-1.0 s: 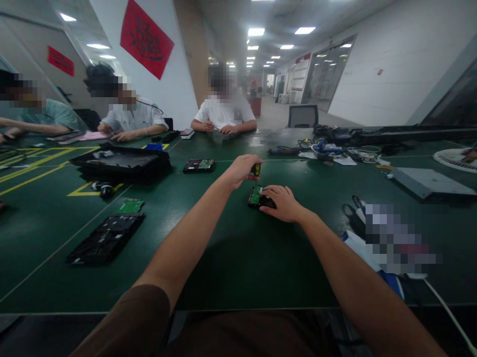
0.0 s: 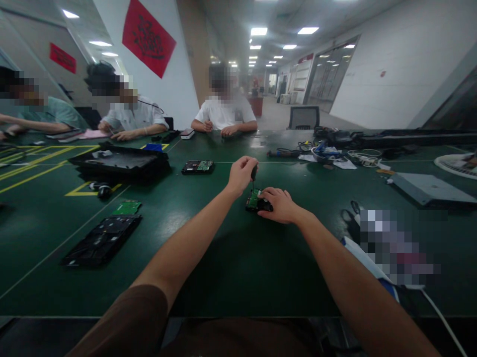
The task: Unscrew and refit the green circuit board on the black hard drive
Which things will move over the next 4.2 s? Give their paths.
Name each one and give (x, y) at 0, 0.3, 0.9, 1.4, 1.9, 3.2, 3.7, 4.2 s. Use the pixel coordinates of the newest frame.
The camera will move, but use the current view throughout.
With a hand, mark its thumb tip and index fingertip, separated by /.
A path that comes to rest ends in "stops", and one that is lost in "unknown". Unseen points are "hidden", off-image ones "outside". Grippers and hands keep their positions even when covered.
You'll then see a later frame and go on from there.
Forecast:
left hand: (257, 159)/(258, 165) (260, 159)/(260, 166) (261, 159)/(261, 166) (262, 161)/(264, 164) (261, 161)/(261, 165) (266, 164)/(268, 170) (262, 163)/(261, 167) (260, 163)/(260, 166)

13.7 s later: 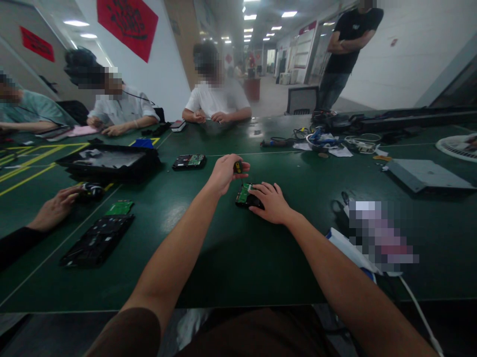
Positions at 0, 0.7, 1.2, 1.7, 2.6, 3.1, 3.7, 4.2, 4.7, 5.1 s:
left hand: (243, 157)/(244, 160) (243, 159)/(246, 162) (244, 159)/(246, 163) (244, 159)/(246, 161) (248, 161)/(251, 163) (244, 159)/(247, 164) stops

